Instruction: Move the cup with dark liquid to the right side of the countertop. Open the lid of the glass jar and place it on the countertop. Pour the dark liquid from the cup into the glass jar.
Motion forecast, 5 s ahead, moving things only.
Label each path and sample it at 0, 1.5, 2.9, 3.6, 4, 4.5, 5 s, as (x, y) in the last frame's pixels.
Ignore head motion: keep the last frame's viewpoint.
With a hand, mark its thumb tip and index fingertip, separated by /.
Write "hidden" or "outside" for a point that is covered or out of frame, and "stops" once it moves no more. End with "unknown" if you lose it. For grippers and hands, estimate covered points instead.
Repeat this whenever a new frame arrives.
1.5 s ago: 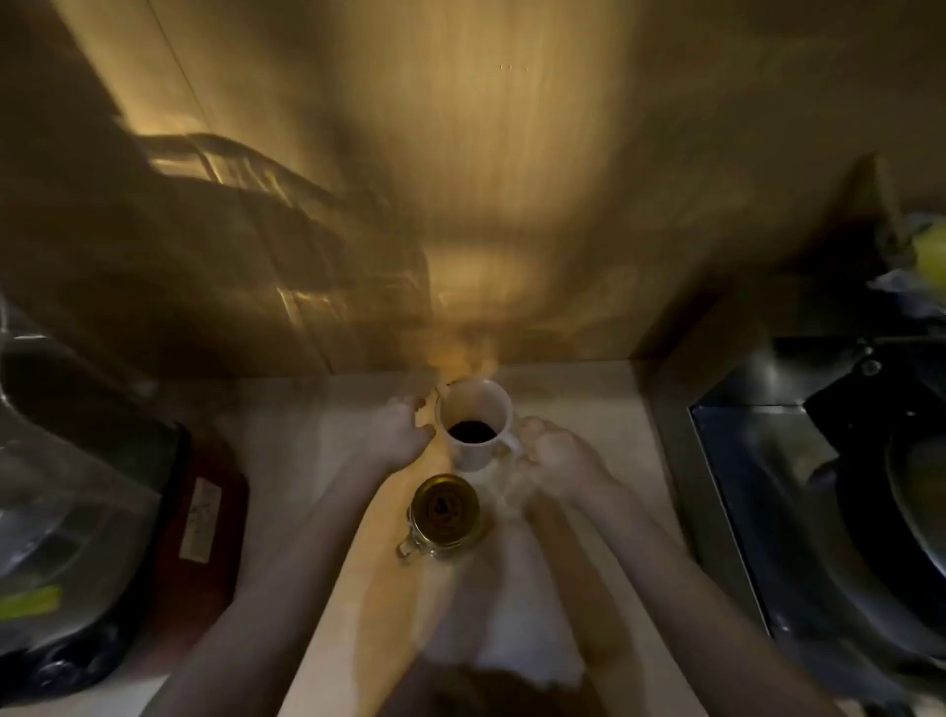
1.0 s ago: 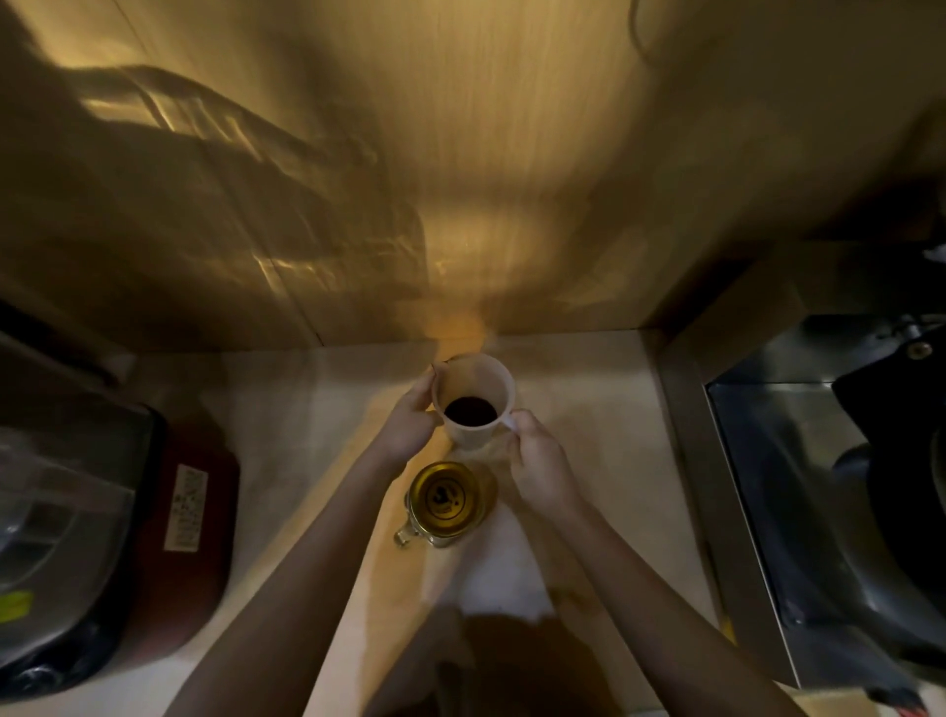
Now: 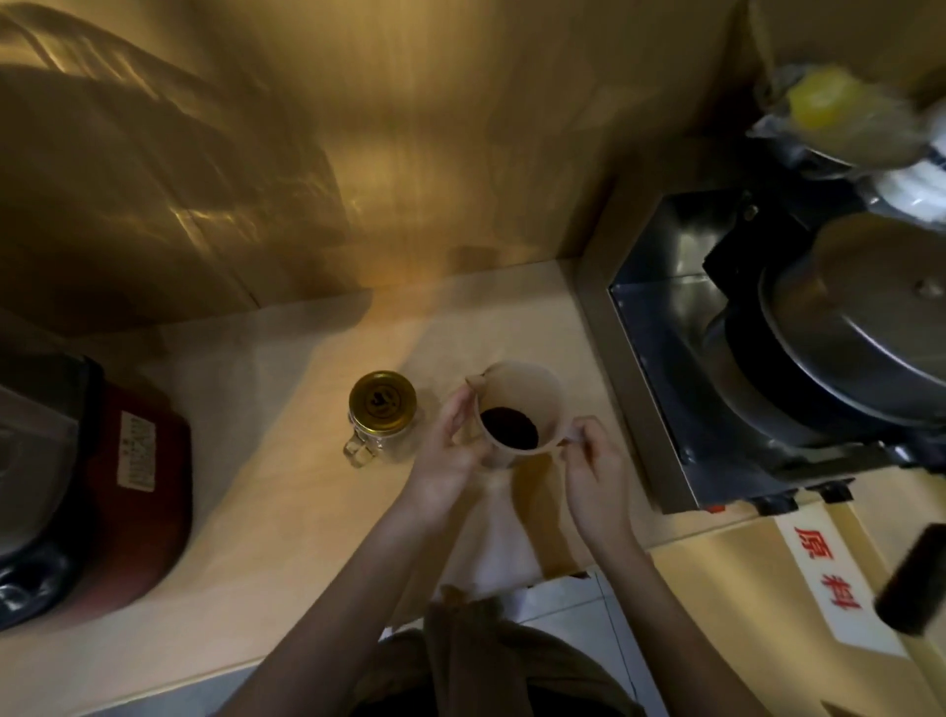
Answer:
translucent plastic measuring cup: (517, 414) (518, 469) (518, 469) (518, 469) (518, 469) (514, 467) (496, 452)
gold metal jar lid: (383, 402) (383, 402) (449, 382) stops
left hand: (503, 442)/(480, 377) (368, 464)/(327, 401) (405, 441)/(356, 403) (406, 451)/(355, 403) (403, 451)/(354, 404) (403, 453)/(354, 406) (367, 453)/(365, 448)
right hand: (565, 441)/(553, 445) (420, 395)/(409, 363) (450, 410)/(447, 362) (462, 394)/(470, 371) (546, 410)/(541, 411) (549, 475)/(549, 508) (538, 454)/(539, 483)

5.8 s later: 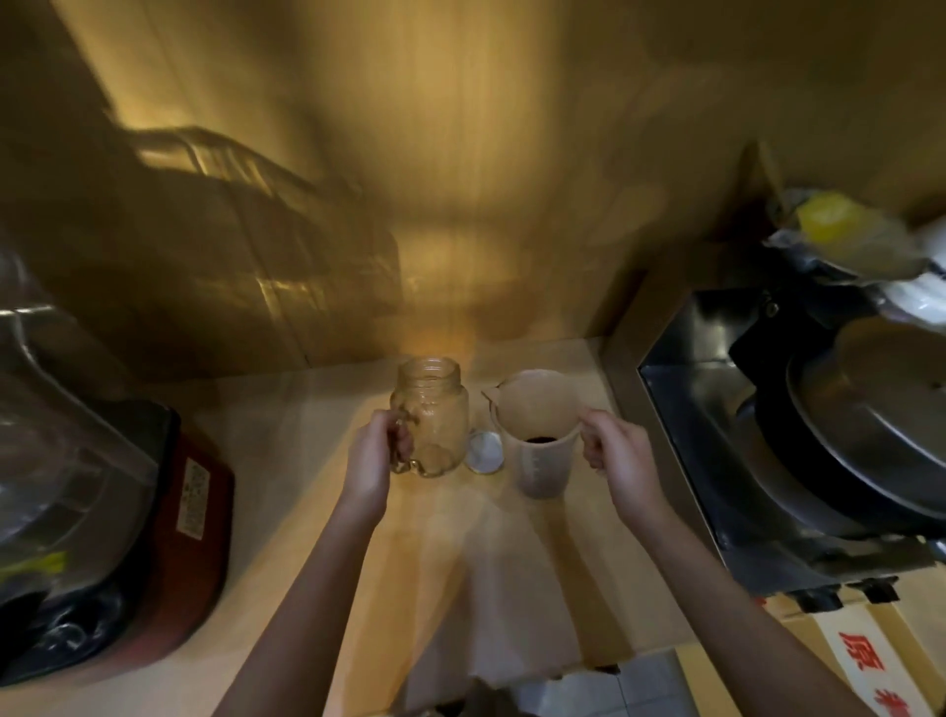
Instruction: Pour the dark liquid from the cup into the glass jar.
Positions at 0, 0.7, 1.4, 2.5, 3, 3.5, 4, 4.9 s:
translucent plastic measuring cup: (540, 429) (524, 259) (488, 255) (481, 259) (475, 260) (477, 263) (473, 257) (469, 248)
glass jar with handle: (430, 417) (395, 371) (417, 384) (433, 378) stops
left hand: (396, 415)/(400, 438) (321, 303)/(330, 375) (373, 323)/(371, 392) (373, 323)/(390, 371) (377, 329)/(388, 375) (382, 333)/(393, 381) stops
right hand: (581, 410)/(584, 440) (563, 149)/(555, 216) (469, 150)/(535, 177) (447, 168)/(492, 208) (436, 169)/(478, 207) (440, 179)/(484, 216) (435, 173)/(477, 208) (429, 169)/(472, 208)

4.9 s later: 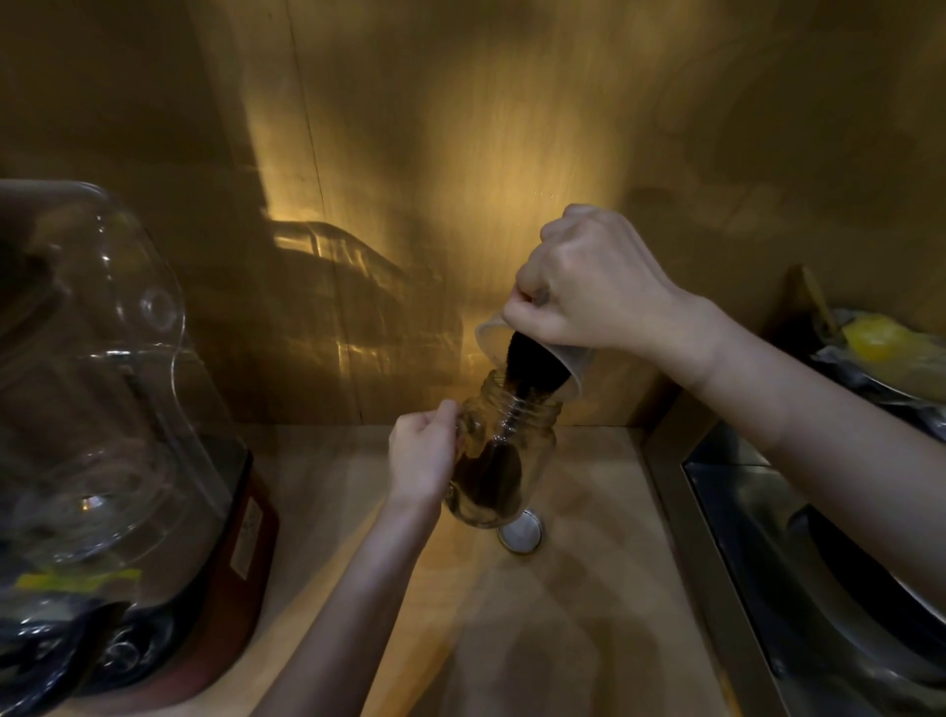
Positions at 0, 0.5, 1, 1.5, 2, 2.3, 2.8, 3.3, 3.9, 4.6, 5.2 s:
translucent plastic measuring cup: (544, 340) (540, 339) (543, 336) (541, 334) (545, 334) (544, 333) (547, 326) (549, 319) (548, 306) (545, 388) (510, 435)
glass jar with handle: (501, 451) (499, 451) (500, 450) (502, 452) (500, 456) (500, 456) (501, 455) (500, 457) (496, 458) (483, 491) (438, 506)
left hand: (458, 403)/(462, 442) (455, 403)/(460, 443) (456, 401)/(463, 440) (456, 403)/(464, 441) (455, 408)/(463, 445) (455, 407)/(458, 445) (457, 407)/(463, 445) (453, 412)/(461, 458) (452, 409)/(459, 445) (444, 435)/(460, 473) (384, 481)/(404, 518)
right hand: (520, 276)/(551, 308) (519, 280)/(552, 310) (515, 284)/(548, 313) (511, 282)/(544, 309) (513, 288)/(547, 315) (515, 290)/(551, 319) (512, 290)/(547, 319) (509, 302)/(546, 329) (487, 319)/(535, 344) (562, 328)/(594, 363) (542, 421)/(545, 432)

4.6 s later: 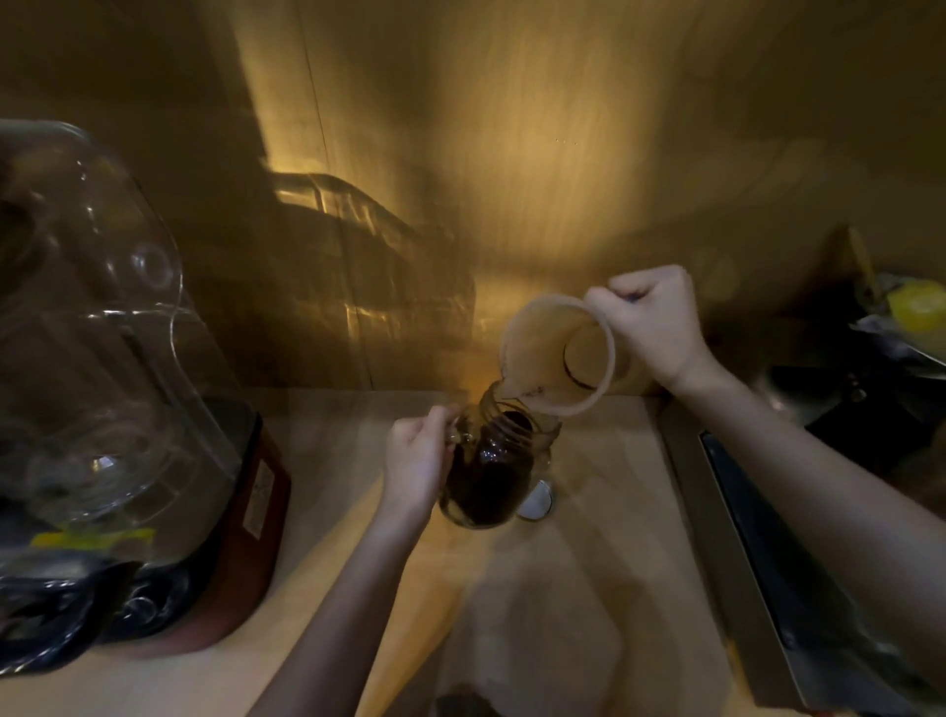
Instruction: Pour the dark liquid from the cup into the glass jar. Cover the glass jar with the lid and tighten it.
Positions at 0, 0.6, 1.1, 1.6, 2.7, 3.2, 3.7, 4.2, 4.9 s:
translucent plastic measuring cup: (563, 356) (523, 404) (495, 423) stops
glass jar with handle: (495, 461) (448, 474) (452, 512) (479, 529) (472, 540) (466, 545) (460, 546) (469, 542) (469, 541)
gold metal jar lid: (534, 500) (534, 500) (534, 500) (534, 500) (531, 521) (472, 530) stops
left hand: (455, 403)/(472, 443) (394, 449)/(414, 486) (404, 494)/(408, 523) (437, 509)/(439, 533) (421, 517)/(441, 546) (477, 574)/(446, 506) stops
right hand: (584, 292)/(616, 330) (556, 390)/(559, 401) (526, 404)/(529, 430) (545, 461)/(548, 456) (534, 559)/(518, 462) (467, 567)/(441, 490) (451, 551)/(452, 490) (454, 506)/(506, 538) (486, 534)/(497, 519)

